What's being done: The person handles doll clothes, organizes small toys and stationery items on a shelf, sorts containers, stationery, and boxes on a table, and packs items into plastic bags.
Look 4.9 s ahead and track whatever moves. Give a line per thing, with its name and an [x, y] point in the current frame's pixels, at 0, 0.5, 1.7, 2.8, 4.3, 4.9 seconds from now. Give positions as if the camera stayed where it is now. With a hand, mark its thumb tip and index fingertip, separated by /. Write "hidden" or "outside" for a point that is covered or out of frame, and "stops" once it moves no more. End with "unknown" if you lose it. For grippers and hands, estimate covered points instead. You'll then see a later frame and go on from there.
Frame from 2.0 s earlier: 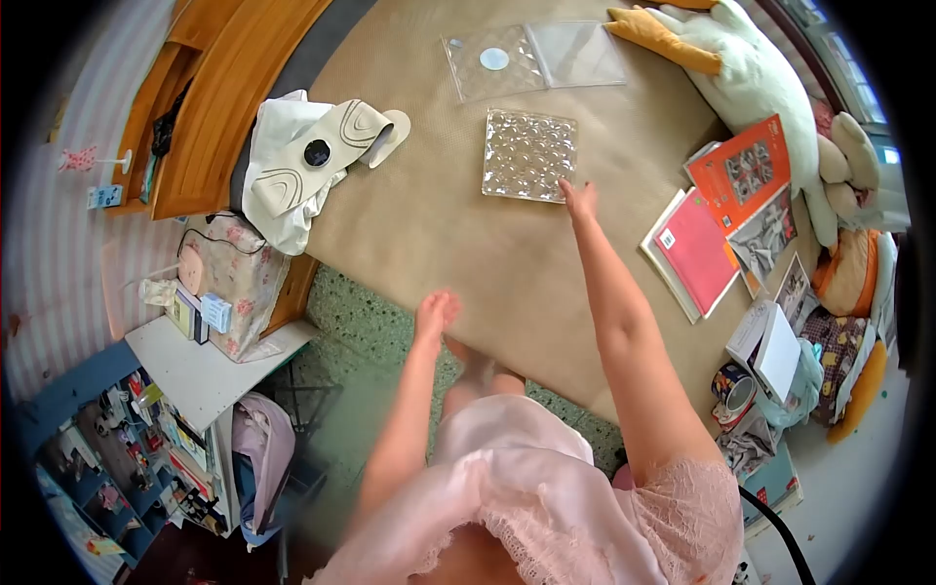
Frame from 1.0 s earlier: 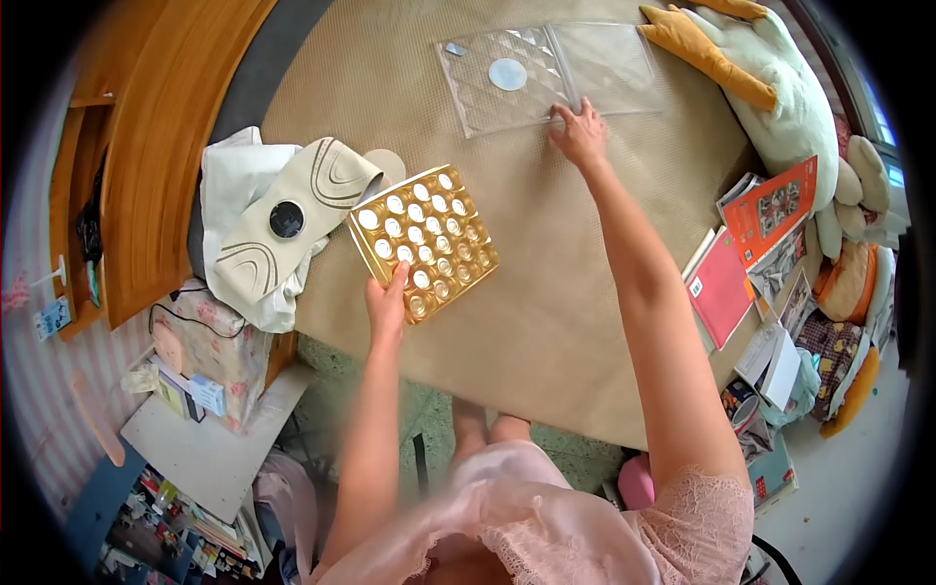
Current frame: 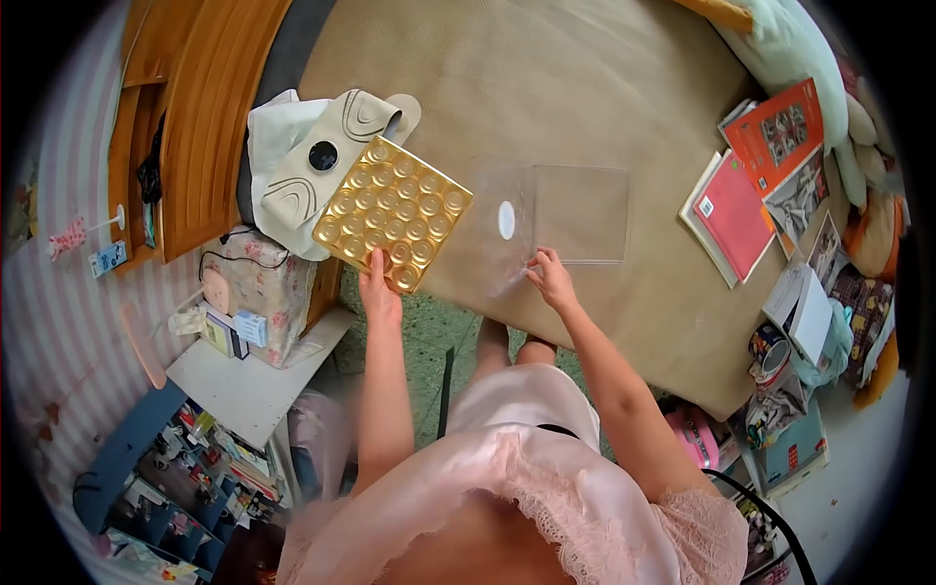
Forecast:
gold plastic chocolate tray: [393, 214] [523, 231] [588, 223] [601, 251] [691, 477] [753, 370]
clear hinged plastic box: [553, 218] [598, 214] [541, 224] [593, 249] [685, 454] [750, 364]
left hand: [374, 250]/[373, 241] [479, 246]/[483, 241] [545, 272]/[554, 251] [575, 264]/[551, 228] [644, 418]/[640, 403] [712, 392]/[704, 376]
right hand: [526, 272]/[532, 262] [598, 240]/[567, 245] [613, 254]/[634, 232] [628, 266]/[616, 280] [680, 425]/[664, 422] [734, 368]/[724, 369]

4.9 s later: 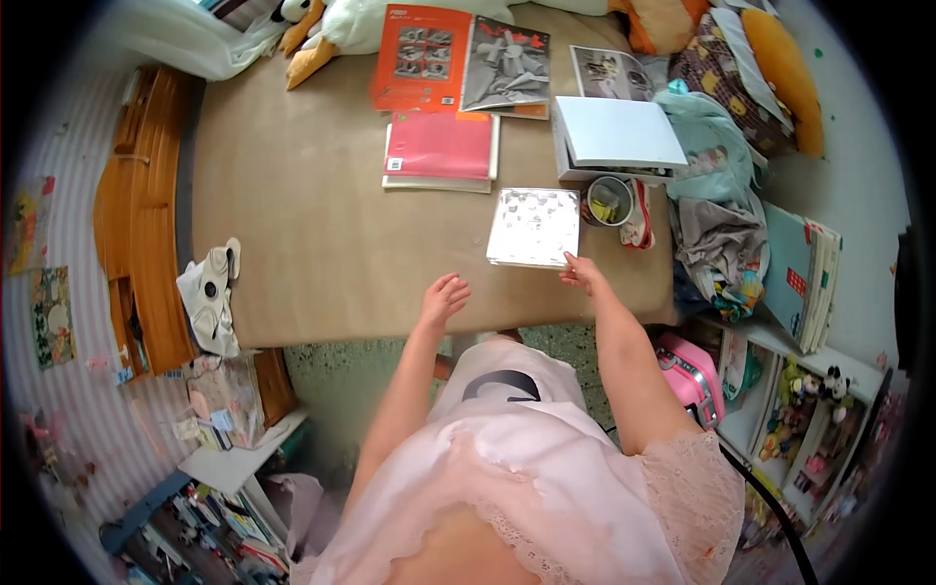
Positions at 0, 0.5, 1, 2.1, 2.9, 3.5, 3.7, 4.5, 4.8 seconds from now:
gold plastic chocolate tray: [534, 227] [528, 227] [498, 262] hidden hidden hidden hidden hidden hidden
clear hinged plastic box: [534, 227] [528, 227] [498, 262] hidden hidden hidden hidden hidden hidden
cream massage belt with black dial: [211, 291] [211, 291] [211, 291] [211, 291] [205, 287] [241, 283] stops
left hand: [456, 277]/[457, 274] [412, 264]/[419, 260] [284, 367]/[292, 361] [214, 414]/[217, 409] [208, 412]/[212, 407] [241, 453]/[244, 447] [248, 474]/[250, 468] [264, 542]/[263, 537] [276, 557]/[274, 553]
right hand: [560, 249]/[560, 260] [540, 232]/[547, 229] [354, 307]/[359, 300] [225, 321]/[236, 314] [212, 298]/[213, 297] [238, 275]/[245, 272] [260, 326]/[261, 322] [256, 529]/[254, 526] [272, 544]/[270, 542]

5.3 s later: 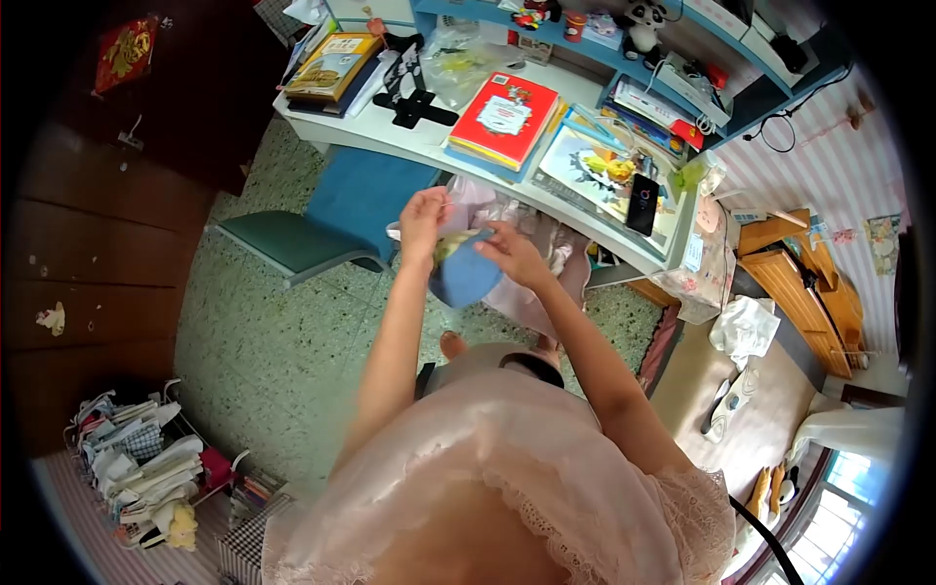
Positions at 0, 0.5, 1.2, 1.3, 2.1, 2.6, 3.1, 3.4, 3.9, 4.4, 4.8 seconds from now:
pink folding laundry basket: [505, 260] [500, 257] [472, 230] stops
clear plastic bag with yellow print: [461, 66] [461, 66] [461, 66] [461, 66] [469, 74] [444, 112] [460, 150] [482, 143] [447, 146] [382, 165] [350, 169]
left hand: [440, 194]/[447, 192] [421, 219]/[421, 216] [410, 134]/[411, 133] [405, 131]/[405, 127] [435, 36]/[474, 43] [431, 80]/[451, 81] [452, 111]/[465, 122] [464, 125]/[472, 128] [432, 108]/[434, 100] [360, 133]/[373, 132] [337, 140]/[343, 140]
right hand: [484, 249]/[493, 225] [475, 270]/[478, 242] [449, 115]/[458, 109] [451, 100]/[457, 94] [434, 105]/[429, 93] [441, 138]/[436, 145] [467, 106]/[471, 100] [484, 93]/[487, 83] [470, 123]/[468, 122] [435, 89]/[444, 81] [450, 92]/[456, 85]

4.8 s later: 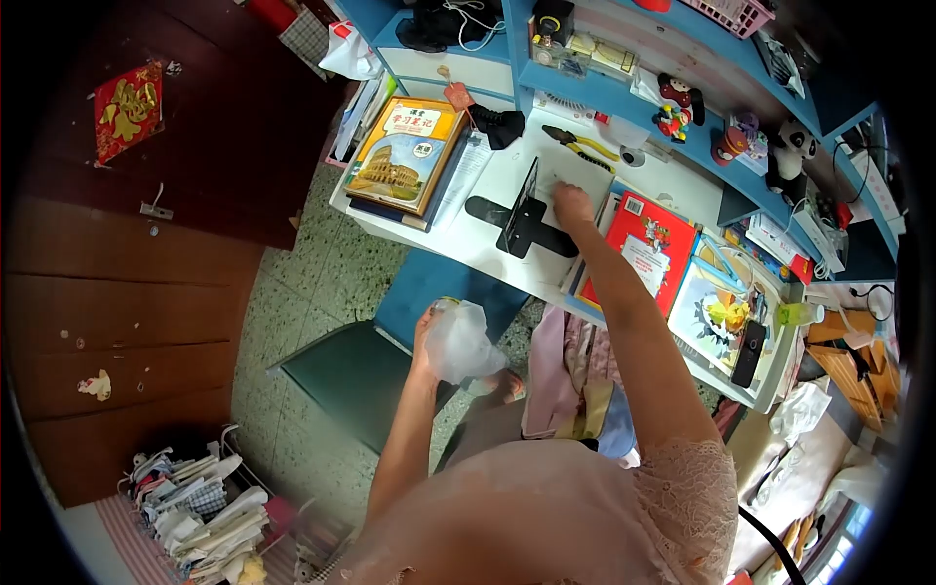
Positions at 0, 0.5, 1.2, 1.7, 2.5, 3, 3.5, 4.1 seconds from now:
clear plastic bag with yellow print: [462, 341] [544, 295] [549, 305] [415, 393] [265, 374] [265, 286] [297, 201] [356, 148]
white sachet with green leaf print: [556, 181] [611, 198] [566, 280] [304, 416] [180, 382] [193, 271] [256, 177] [312, 127]
left hand: [444, 307]/[453, 309] [543, 261]/[541, 248] [543, 280]/[521, 234] [346, 355]/[356, 331] [198, 361]/[206, 347] [217, 252]/[230, 245] [272, 175]/[285, 162] [321, 127]/[331, 124]
right hand: [560, 197]/[566, 186] [620, 196]/[602, 187] [567, 255]/[566, 256] [368, 376]/[377, 337] [238, 371]/[233, 351] [240, 268]/[248, 254] [270, 213]/[297, 200] [334, 159]/[362, 148]

